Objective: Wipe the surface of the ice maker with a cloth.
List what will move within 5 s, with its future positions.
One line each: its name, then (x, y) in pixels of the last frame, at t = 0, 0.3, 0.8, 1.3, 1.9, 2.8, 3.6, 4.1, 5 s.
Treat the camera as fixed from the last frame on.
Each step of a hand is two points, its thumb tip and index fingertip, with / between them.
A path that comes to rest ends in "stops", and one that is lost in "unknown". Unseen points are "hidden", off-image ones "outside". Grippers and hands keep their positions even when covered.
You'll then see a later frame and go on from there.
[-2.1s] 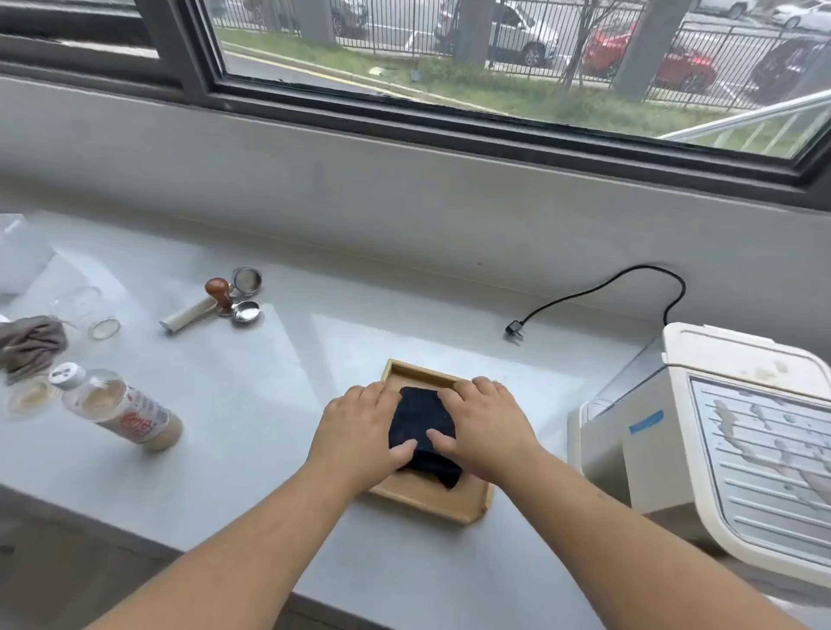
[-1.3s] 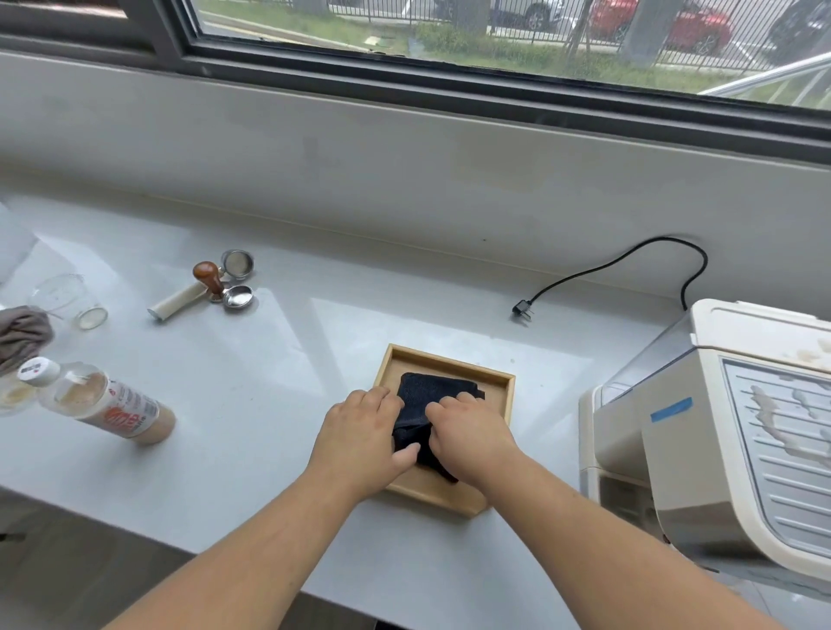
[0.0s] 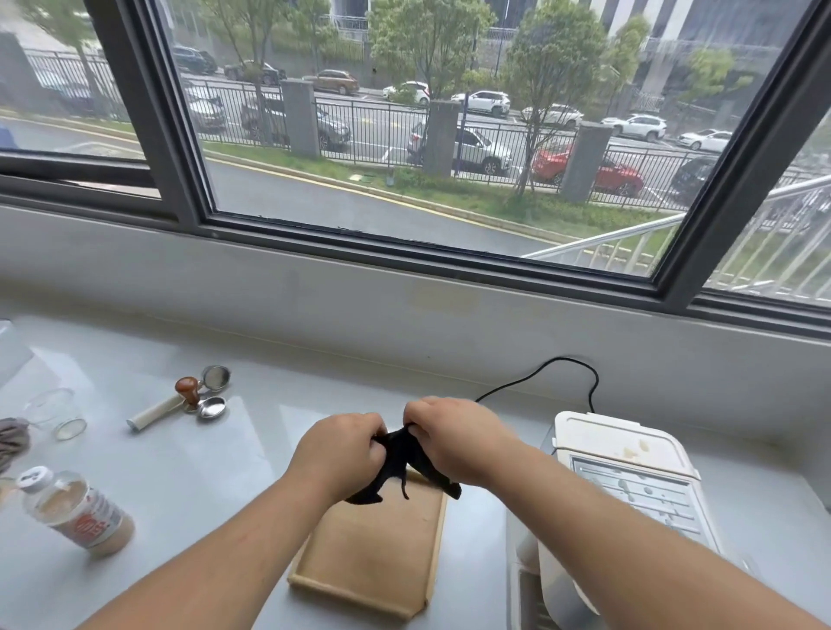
dark navy cloth: (400, 455) (437, 464) (505, 410) (632, 384) (687, 423) (614, 435) (643, 497) (650, 556) (661, 483)
left hand: (367, 441)/(379, 441) (401, 421)/(403, 417) (508, 417)/(486, 406) (582, 388)/(569, 380) (642, 469)/(611, 415) (656, 505)/(599, 405) (636, 446)/(604, 412) (647, 456)/(602, 415) (651, 470)/(605, 418)
right hand: (414, 420)/(415, 427) (451, 397)/(450, 402) (522, 349)/(519, 357) (698, 316)/(684, 318) (762, 366)/(756, 380) (606, 444)/(590, 417) (625, 536)/(599, 504) (649, 624)/(627, 588) (651, 492)/(633, 474)

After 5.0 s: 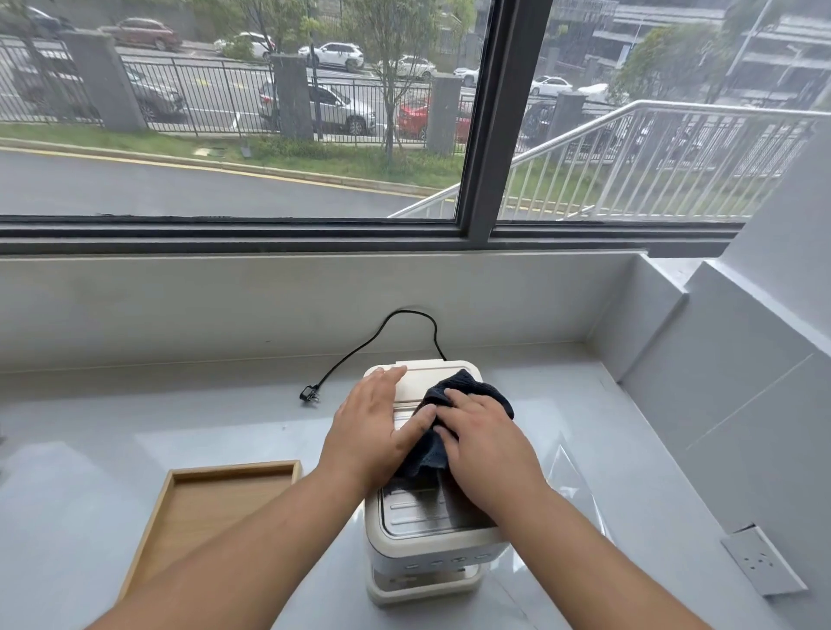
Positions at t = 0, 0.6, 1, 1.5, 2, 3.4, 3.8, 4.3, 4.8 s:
dark navy cloth: (444, 413) (431, 373) (428, 398) (429, 460) (442, 470) (492, 371) (509, 408) (517, 454) (517, 521)
left hand: (428, 406)/(403, 365) (423, 399)/(401, 360) (418, 399)/(405, 363) (423, 404)/(416, 381) (434, 410)/(413, 378) (466, 431)/(412, 376) stops
right hand: (439, 424)/(428, 411) (411, 429)/(396, 367) (411, 466)/(392, 406) (416, 526)/(397, 477) (442, 497)/(425, 458) (491, 368)/(476, 375) (505, 406)/(490, 407) (514, 466)/(499, 446) (525, 528)/(524, 518)

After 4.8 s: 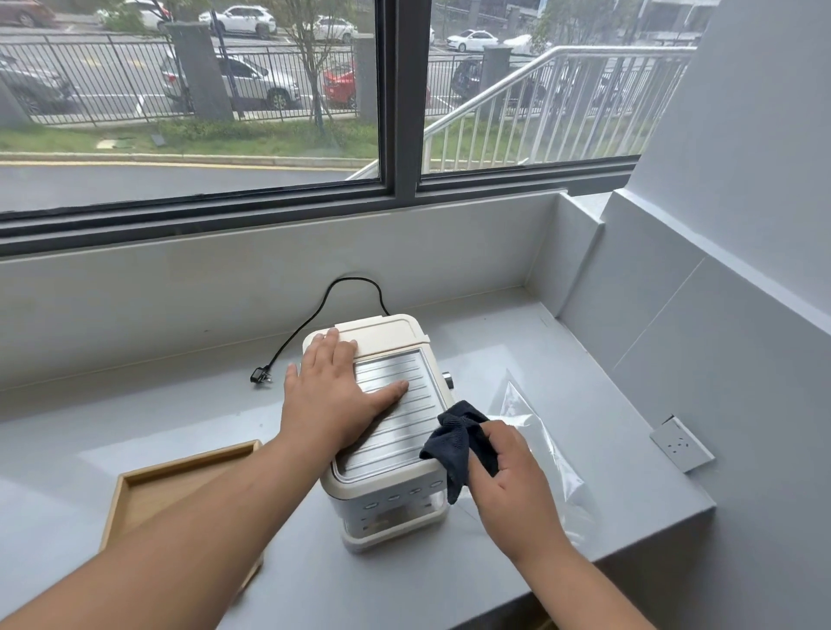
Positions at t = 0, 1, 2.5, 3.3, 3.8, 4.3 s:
dark navy cloth: (458, 444) (299, 494) (298, 391) (294, 380) (306, 417) (312, 464)
left hand: (405, 378)/(351, 340) (320, 395)/(307, 401) (292, 400)/(292, 388) (296, 370)/(297, 371) (312, 409)/(310, 413) (324, 472)/(322, 464)
right hand: (465, 448)/(464, 441) (311, 516)/(311, 489) (364, 418)/(362, 383) stops

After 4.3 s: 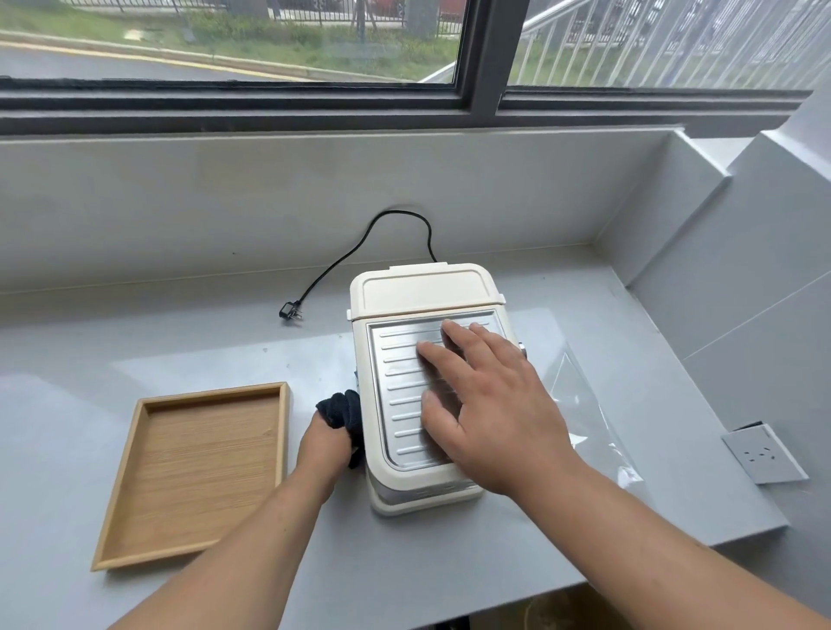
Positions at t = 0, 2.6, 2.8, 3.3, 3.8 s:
dark navy cloth: (344, 418) (504, 448) (501, 431) (492, 397) (494, 378)
left hand: (357, 429)/(354, 419) (610, 373)/(599, 350) (497, 348)/(475, 318) (497, 357)/(464, 317) (495, 359)/(463, 319)
right hand: (429, 392)/(424, 344) (503, 420)/(490, 420) (505, 417)/(493, 414) (498, 381)/(487, 388) (481, 341)/(477, 345)

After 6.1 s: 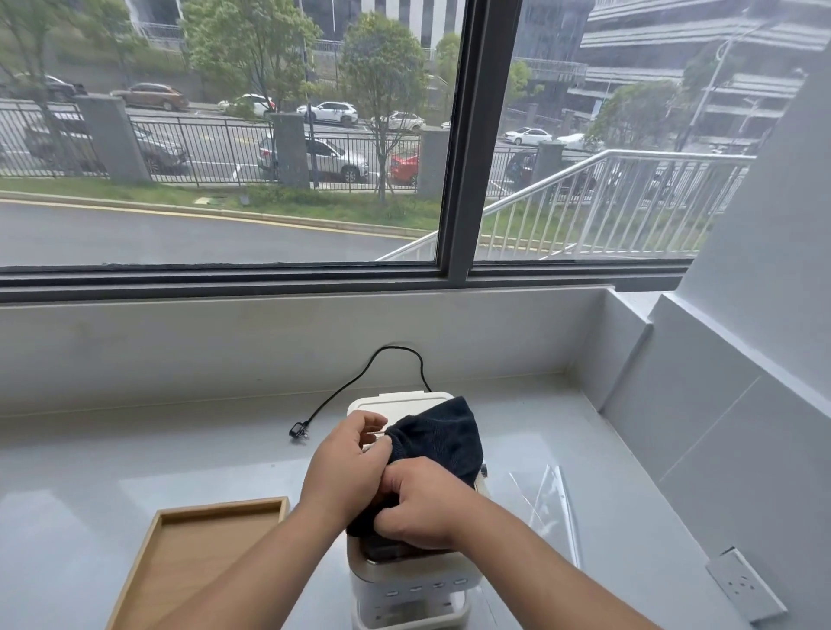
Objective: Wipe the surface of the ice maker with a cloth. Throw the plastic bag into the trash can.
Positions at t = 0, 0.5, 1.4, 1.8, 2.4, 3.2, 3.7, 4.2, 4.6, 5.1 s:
dark navy cloth: (426, 448) (416, 474) (443, 466) stops
clear plastic bag: (535, 517) (535, 517) (535, 517) (535, 517) (535, 517) (535, 517) (535, 517) (585, 562) (628, 569) (698, 574)
left hand: (382, 442)/(388, 429) (386, 454)/(395, 475) (445, 460)/(427, 402) (506, 461)/(483, 396) (579, 492)/(560, 427) (586, 534)/(577, 475) (565, 551)/(570, 498) (561, 549)/(578, 513) (579, 509)/(587, 517) (663, 546)/(647, 527)
right hand: (387, 519)/(367, 524) (403, 484)/(402, 481) (460, 445)/(476, 412) (510, 450)/(527, 414) (576, 479)/(590, 446) (577, 533)/(589, 502) (570, 566)/(580, 539) (609, 565)/(595, 561) (657, 568)/(641, 567) (735, 573)/(717, 573)

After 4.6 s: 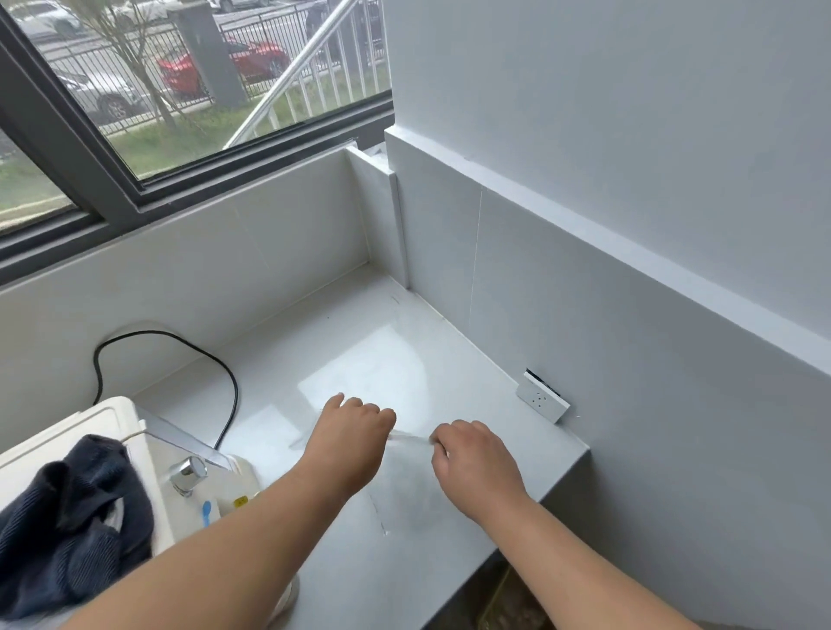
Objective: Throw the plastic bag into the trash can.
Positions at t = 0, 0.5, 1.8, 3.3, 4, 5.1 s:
clear plastic bag: (405, 470) (433, 455) outside outside (570, 623) (545, 617)
left hand: (356, 429)/(375, 427) (407, 446)/(397, 428) (478, 560)/(478, 564) (614, 603)/(666, 608) (536, 584)/(542, 527) (509, 570)/(519, 510)
right hand: (443, 444)/(435, 447) (478, 433)/(469, 437) outside outside outside (531, 627)/outside

